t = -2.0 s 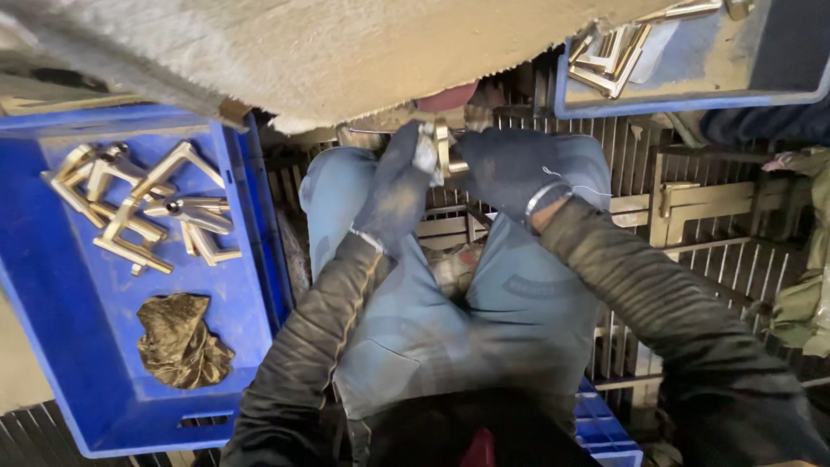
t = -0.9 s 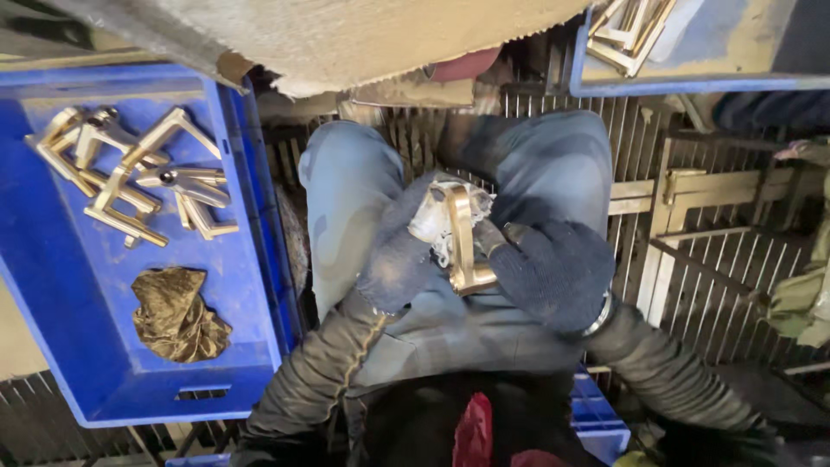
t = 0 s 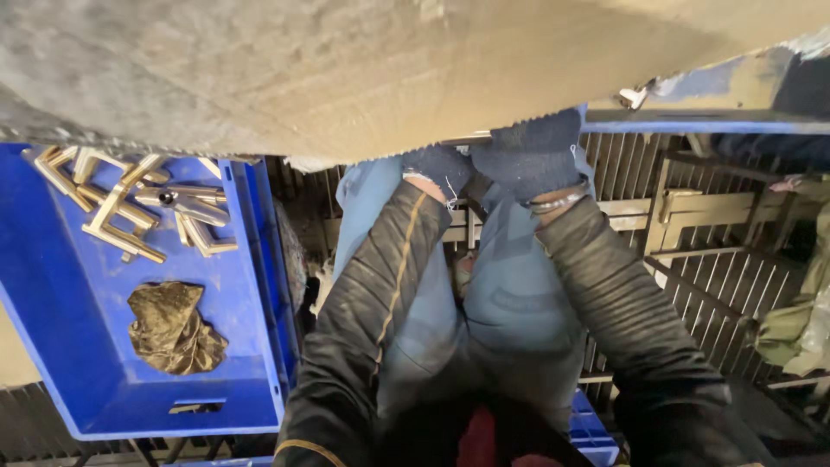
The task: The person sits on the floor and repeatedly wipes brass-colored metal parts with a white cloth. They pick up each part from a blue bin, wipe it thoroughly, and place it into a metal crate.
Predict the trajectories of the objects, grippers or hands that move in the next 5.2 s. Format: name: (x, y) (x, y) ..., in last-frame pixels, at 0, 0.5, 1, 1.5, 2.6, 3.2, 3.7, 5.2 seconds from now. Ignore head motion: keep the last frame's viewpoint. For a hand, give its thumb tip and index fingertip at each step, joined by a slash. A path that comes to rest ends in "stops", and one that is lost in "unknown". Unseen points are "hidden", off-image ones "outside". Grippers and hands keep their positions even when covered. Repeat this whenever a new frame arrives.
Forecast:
L-shaped brass faucet spout: (469, 139) (466, 130) (482, 336) (462, 168) (450, 148) (452, 416) (462, 238) (439, 395)
white cloth: hidden hidden (468, 315) (466, 142) hidden (487, 378) (463, 190) (474, 349)
left hand: (480, 145)/(473, 121) (481, 118)/(471, 100) (469, 296)/(488, 273) (457, 155)/(451, 136) (457, 134)/(461, 127) (477, 355)/(506, 351) (462, 200)/(468, 188) (471, 332)/(497, 321)
right hand: (472, 121)/(474, 85) (473, 123)/(477, 84) (524, 336)/(527, 321) (482, 199)/(500, 178) (454, 175)/(467, 151) outside/(456, 421) (468, 261)/(488, 236) outside/(458, 405)

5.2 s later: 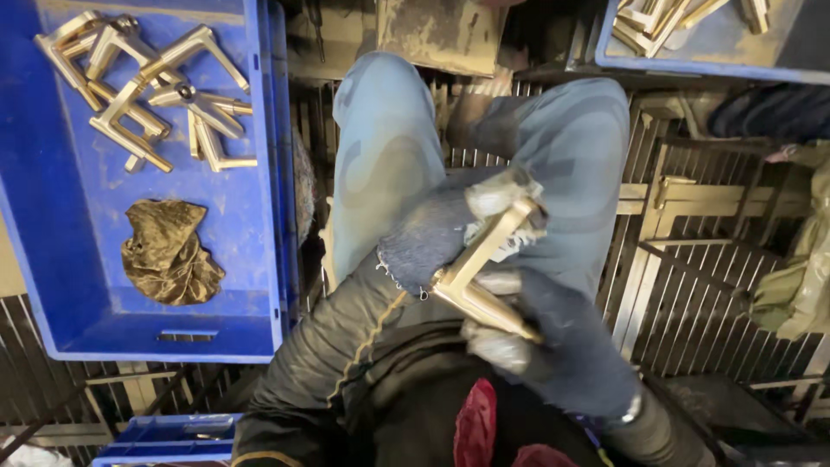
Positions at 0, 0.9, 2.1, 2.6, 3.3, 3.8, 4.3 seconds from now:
L-shaped brass faucet spout: (472, 266) (561, 237) hidden hidden hidden hidden (504, 45)
white cloth: (511, 221) (475, 196) (490, 50) (483, 56) (462, 75) (462, 58) (454, 65)
left hand: (512, 195)/(536, 196) (459, 181)/(482, 169) (518, 40)/(510, 18) (507, 42)/(505, 22) (456, 53)/(476, 45) (483, 49)/(484, 42) (465, 33)/(474, 31)
right hand: (487, 339)/(488, 284) (550, 265)/(562, 222) (548, 29)/(556, 8) (548, 39)/(550, 23) (544, 42)/(545, 20) (525, 51)/(523, 35) (527, 45)/(530, 23)

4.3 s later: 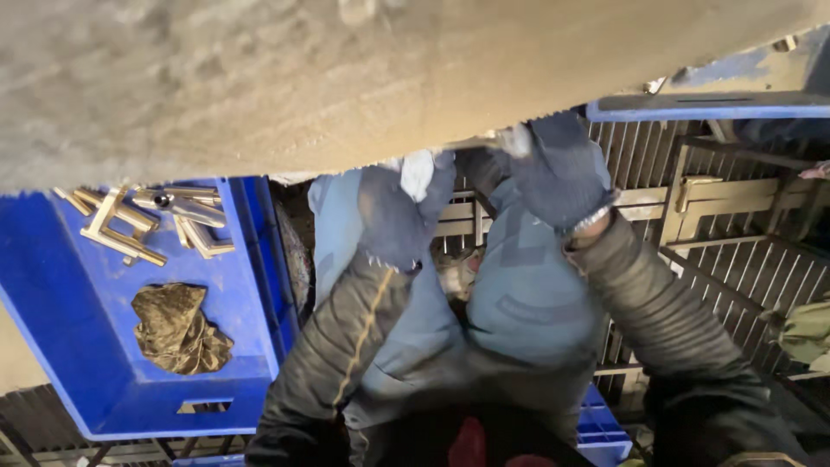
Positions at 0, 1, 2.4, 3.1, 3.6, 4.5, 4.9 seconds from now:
L-shaped brass faucet spout: (469, 143) (499, 204) hidden (514, 276) (424, 321) (127, 244) (127, 244)
white cloth: (416, 174) (419, 240) hidden (421, 286) (307, 387) (377, 268) (400, 254)
left hand: (423, 145)/(435, 133) (409, 206)/(431, 190) (439, 163)/(434, 140) (418, 292)/(424, 251) (307, 383)/(317, 349) (387, 266)/(382, 239) (404, 243)/(402, 220)
right hand: (495, 136)/(497, 110) (505, 217)/(505, 186) (468, 152)/(463, 116) (481, 327)/(477, 279) (409, 402)/(418, 348) (676, 167)/(686, 155) (625, 54)/(628, 33)

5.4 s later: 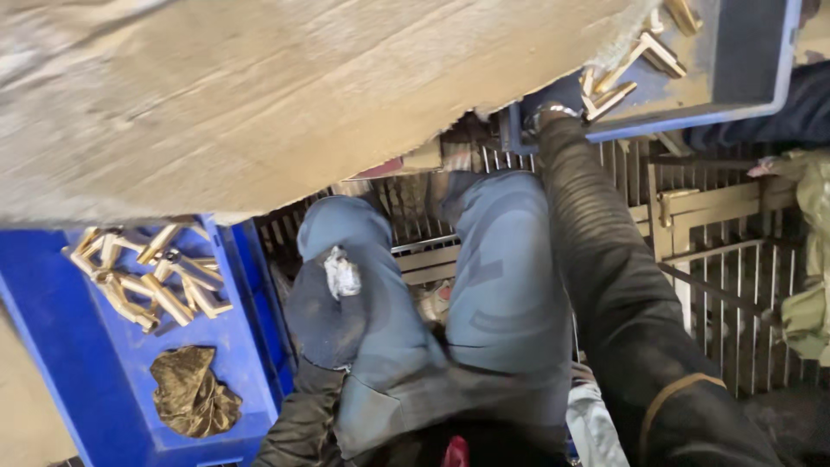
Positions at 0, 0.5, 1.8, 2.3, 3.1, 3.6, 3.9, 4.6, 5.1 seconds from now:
L-shaped brass faucet spout: hidden hidden (439, 399) (410, 290) (407, 213) (406, 347) (393, 254) (405, 217) (412, 196)
white cloth: (341, 274) (341, 272) (316, 357) (387, 292) (404, 224) (386, 325) (382, 229) hidden hidden
left hand: (336, 267)/(333, 249) (339, 271)/(334, 253) (327, 356)/(325, 327) (387, 289)/(394, 257) (389, 228)/(389, 218) (368, 330)/(388, 288) (391, 231)/(398, 205) (428, 177)/(409, 162) (422, 173)/(403, 158)
right hand: (521, 67)/(528, 50) (555, 45)/(568, 29) (430, 441)/(408, 408) (435, 286)/(438, 266) (404, 217)/(393, 192) (451, 358)/(433, 332) (416, 283)/(413, 259) (406, 178)/(400, 155) (412, 189)/(403, 168)

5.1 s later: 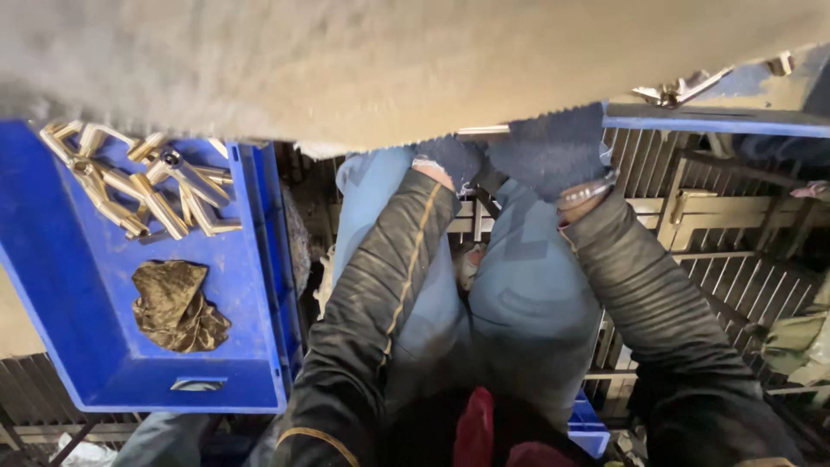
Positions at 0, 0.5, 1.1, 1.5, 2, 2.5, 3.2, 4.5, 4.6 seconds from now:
L-shaped brass faucet spout: (480, 130) (477, 306) (475, 138) (463, 190) (444, 272) (501, 398) (538, 301) hidden hidden
white cloth: hidden (462, 270) (461, 249) (459, 235) (458, 218) (439, 342) (454, 273) (451, 149) (449, 136)
left hand: (492, 107)/(471, 87) (454, 256)/(481, 236) (493, 116)/(473, 105) (487, 115)/(469, 107) (453, 193)/(475, 199) (453, 364)/(452, 316) (430, 270)/(455, 248) (477, 137)/(467, 121) (475, 137)/(466, 121)
right hand: (492, 119)/(487, 93) (522, 315)/(520, 298) (481, 134)/(491, 103) (468, 103)/(478, 66) (446, 324)/(465, 274) (567, 419)/(537, 348) (537, 322)/(563, 264) (533, 127)/(535, 102) (526, 123)/(529, 105)

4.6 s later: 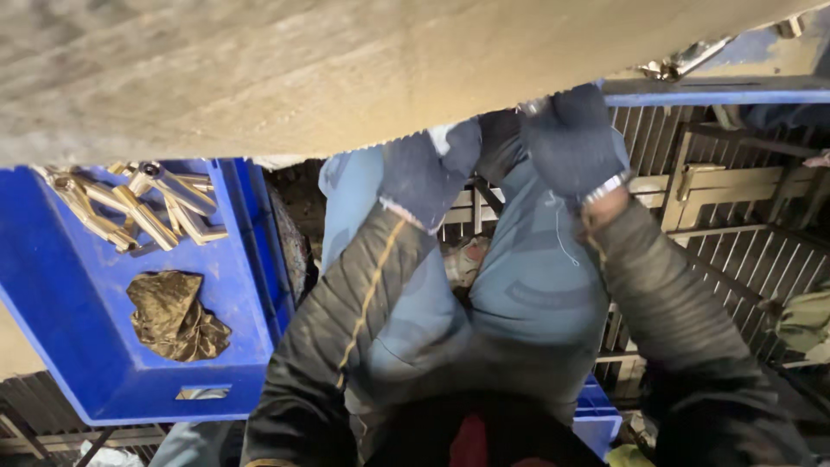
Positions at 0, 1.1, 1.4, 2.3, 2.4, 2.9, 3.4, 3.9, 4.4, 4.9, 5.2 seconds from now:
L-shaped brass faucet spout: hidden hidden hidden (489, 108) (475, 110) (503, 182) (481, 128) (459, 187) (437, 245) (415, 302) (240, 256)
white cloth: (441, 137) (429, 143) (426, 142) (416, 137) (425, 137) (429, 207) (429, 164) (418, 149) (375, 229) (328, 316) (244, 318)
left hand: (469, 138)/(459, 120) (454, 127)/(437, 103) (449, 131)/(430, 107) (442, 121)/(420, 95) (443, 124)/(421, 99) (432, 175)/(430, 149) (432, 151)/(438, 143) (429, 117)/(423, 113) (446, 103)/(438, 96) (334, 308)/(329, 281) (211, 301)/(244, 291)
right hand: (524, 120)/(528, 99) (507, 106)/(521, 69) (507, 116)/(503, 98) (507, 122)/(502, 99) (525, 109)/(527, 86) (518, 177)/(522, 140) (484, 143)/(483, 117) (466, 129)/(462, 92) (471, 123)/(464, 84) (408, 321)/(377, 306) (375, 349)/(382, 278)

